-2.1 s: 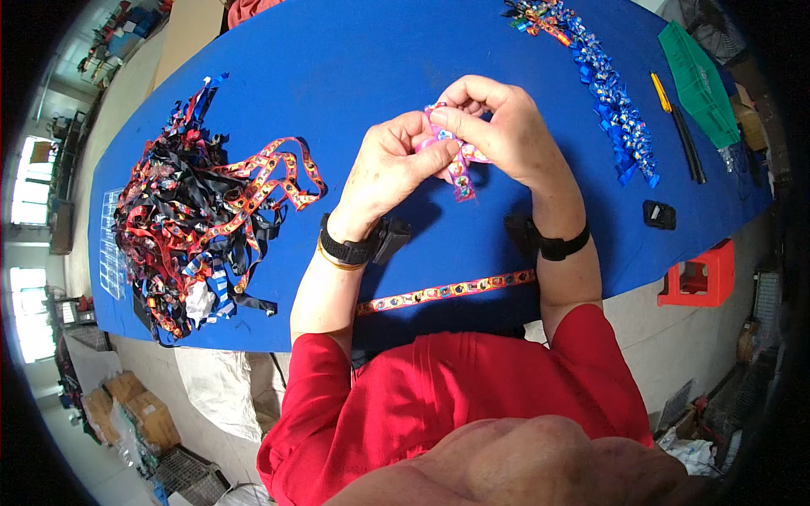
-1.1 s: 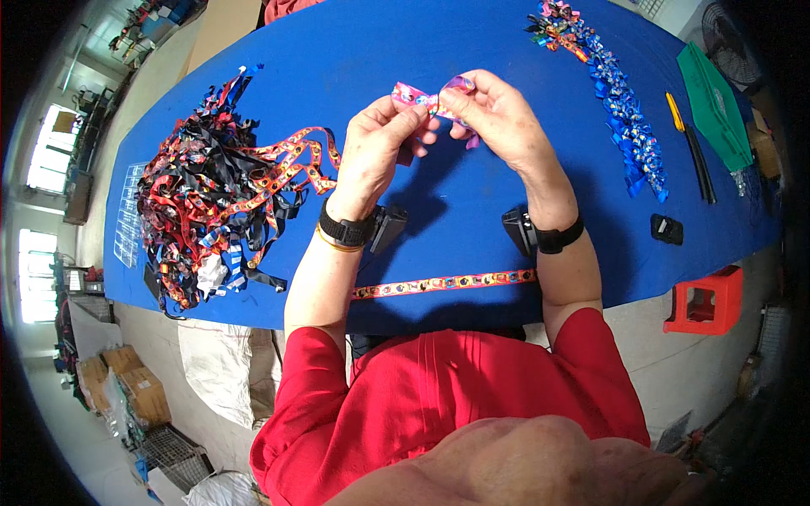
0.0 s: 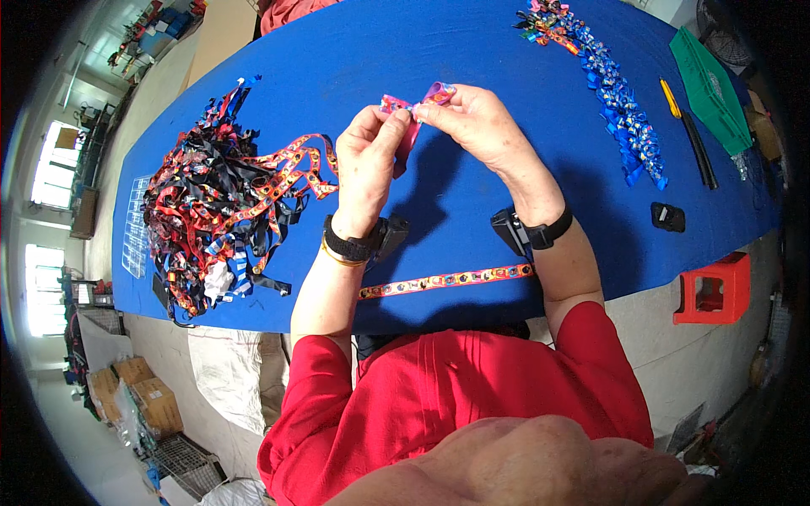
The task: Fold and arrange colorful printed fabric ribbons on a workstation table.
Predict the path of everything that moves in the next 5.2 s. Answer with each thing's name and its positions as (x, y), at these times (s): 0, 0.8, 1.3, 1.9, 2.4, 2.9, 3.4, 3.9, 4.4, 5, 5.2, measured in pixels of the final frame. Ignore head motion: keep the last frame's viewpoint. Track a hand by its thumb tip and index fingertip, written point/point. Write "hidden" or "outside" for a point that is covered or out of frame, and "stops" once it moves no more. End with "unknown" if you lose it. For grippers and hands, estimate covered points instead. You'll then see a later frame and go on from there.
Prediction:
pink printed ribbon bow: (413, 114) (412, 121) (424, 105) (407, 112) (401, 116) (402, 117) (403, 118) (426, 140) (436, 146) (443, 152) (430, 142)
left hand: (401, 114)/(406, 124) (404, 111)/(410, 117) (397, 109)/(415, 123) (386, 104)/(391, 117) (380, 108)/(385, 119) (376, 111)/(382, 123) (374, 107)/(386, 116) (401, 121)/(407, 134) (425, 132)/(423, 146) (436, 140)/(431, 146) (418, 133)/(415, 135)
right hand: (418, 108)/(416, 113) (412, 138)/(424, 142) (431, 102)/(428, 103) (422, 103)/(417, 119) (422, 97)/(420, 116) (423, 95)/(425, 107) (420, 97)/(419, 111) (425, 97)/(415, 103) (421, 111)/(413, 115) (424, 117)/(409, 120) (440, 85)/(420, 89)

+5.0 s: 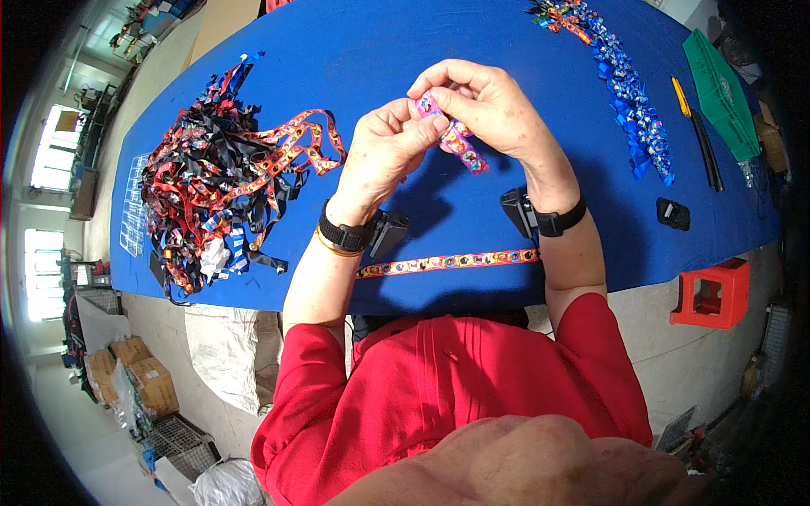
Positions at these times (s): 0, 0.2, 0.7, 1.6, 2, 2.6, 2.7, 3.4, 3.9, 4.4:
pink printed ribbon bow: (449, 130) (437, 119) (414, 92) (435, 74) (433, 77) (407, 105) (405, 105) (418, 156) (422, 165) (422, 161)
left hand: (442, 117)/(437, 124) (424, 109)/(420, 111) (404, 88)/(401, 93) (422, 130)/(425, 124) (396, 136)/(399, 115) (395, 102)/(401, 103) (392, 100)/(397, 104) (416, 145)/(403, 151) (379, 177)/(384, 161) (411, 200)/(423, 162)
right hand: (430, 94)/(415, 96) (449, 62)/(428, 65) (421, 96)/(423, 91) (439, 76)/(441, 73) (440, 80)/(443, 78) (411, 105)/(412, 109) (411, 106)/(416, 112) (442, 157)/(451, 159) (469, 176)/(478, 173) (445, 174)/(434, 159)

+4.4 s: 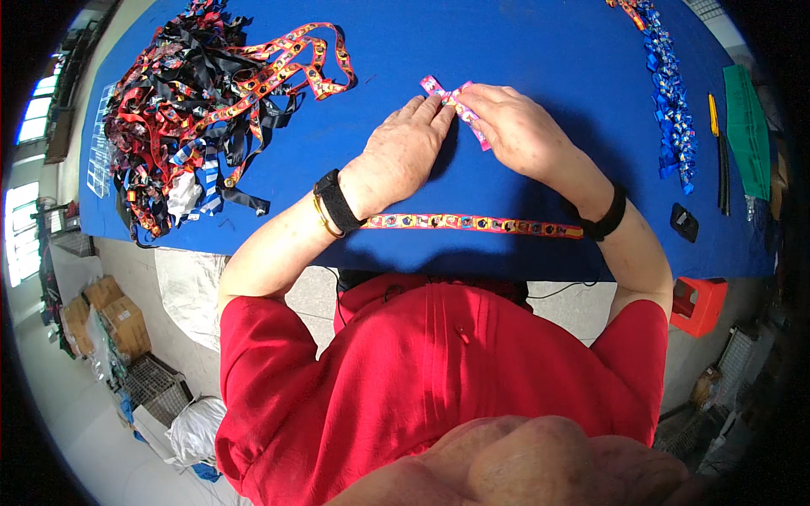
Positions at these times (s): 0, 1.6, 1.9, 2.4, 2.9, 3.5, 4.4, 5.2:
pink printed ribbon bow: (451, 100) (442, 103) (442, 103) (450, 98) (446, 100) (450, 102) (460, 101) (582, 33)
left hand: (427, 141)/(450, 101) (412, 248)/(412, 217) (412, 246)/(411, 213) (420, 245)/(418, 211) (419, 239)/(419, 209) (419, 237)/(418, 208) (421, 238)/(424, 209) (413, 228)/(413, 209)
right hand: (476, 121)/(466, 101) (506, 416)/(521, 472) (551, 431)/(562, 487) (469, 111)/(448, 86) (473, 130)/(444, 96) (472, 134)/(448, 109) (480, 94)/(493, 86) (598, 31)/(609, 33)

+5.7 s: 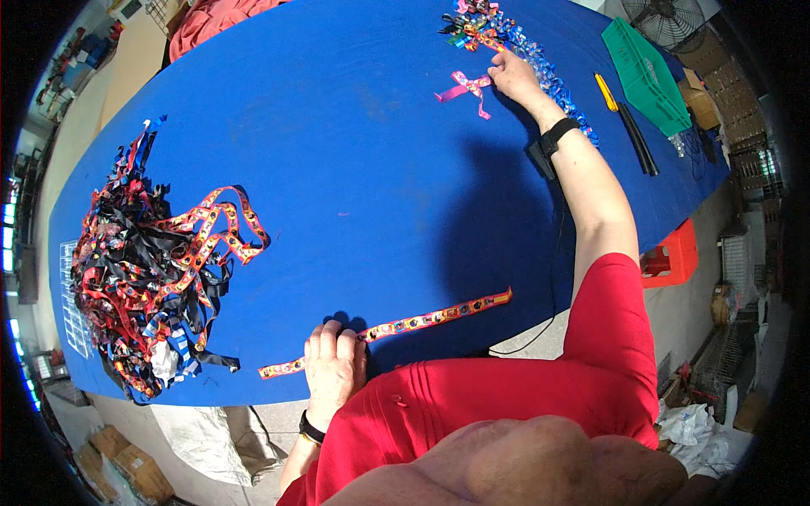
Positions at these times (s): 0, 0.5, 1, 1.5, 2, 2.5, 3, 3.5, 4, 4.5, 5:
pink printed ribbon bow: (471, 86) (469, 87) (479, 77) (487, 48) stops
right hand: (488, 70)/(494, 65) (473, 84)/(475, 79) (484, 82)/(486, 75) (497, 47)/(495, 42) (491, 45)/(487, 41) (495, 41)/(493, 36) (499, 44)/(498, 43) (499, 44)/(501, 42) (504, 42)/(509, 39) (502, 42)/(503, 43) (502, 55)/(487, 44)

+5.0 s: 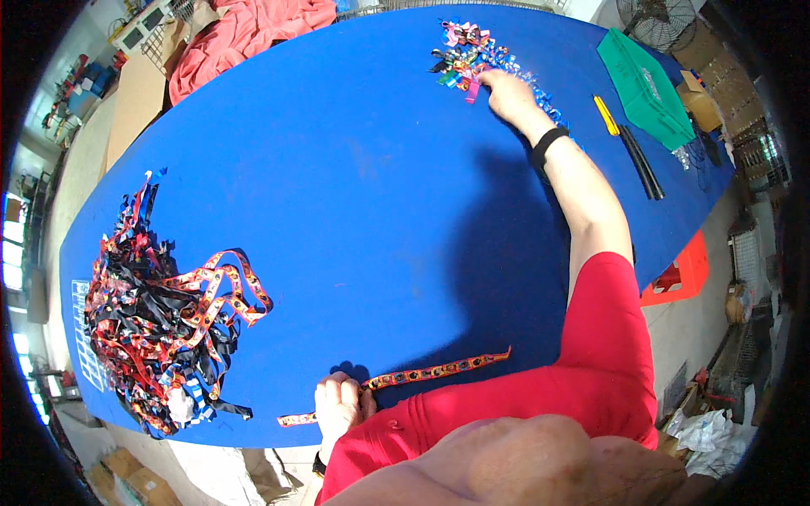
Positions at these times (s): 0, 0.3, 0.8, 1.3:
orange printed ribbon strip: (399, 378) (399, 378) (379, 375) (388, 371)
left hand: (363, 394)/(355, 385) (365, 394)/(356, 384) (324, 408)/(314, 388) (366, 419)/(346, 393)
right hand: (495, 90)/(478, 78) (493, 115)/(469, 91) (478, 277)/(461, 264) (409, 398)/(386, 368)

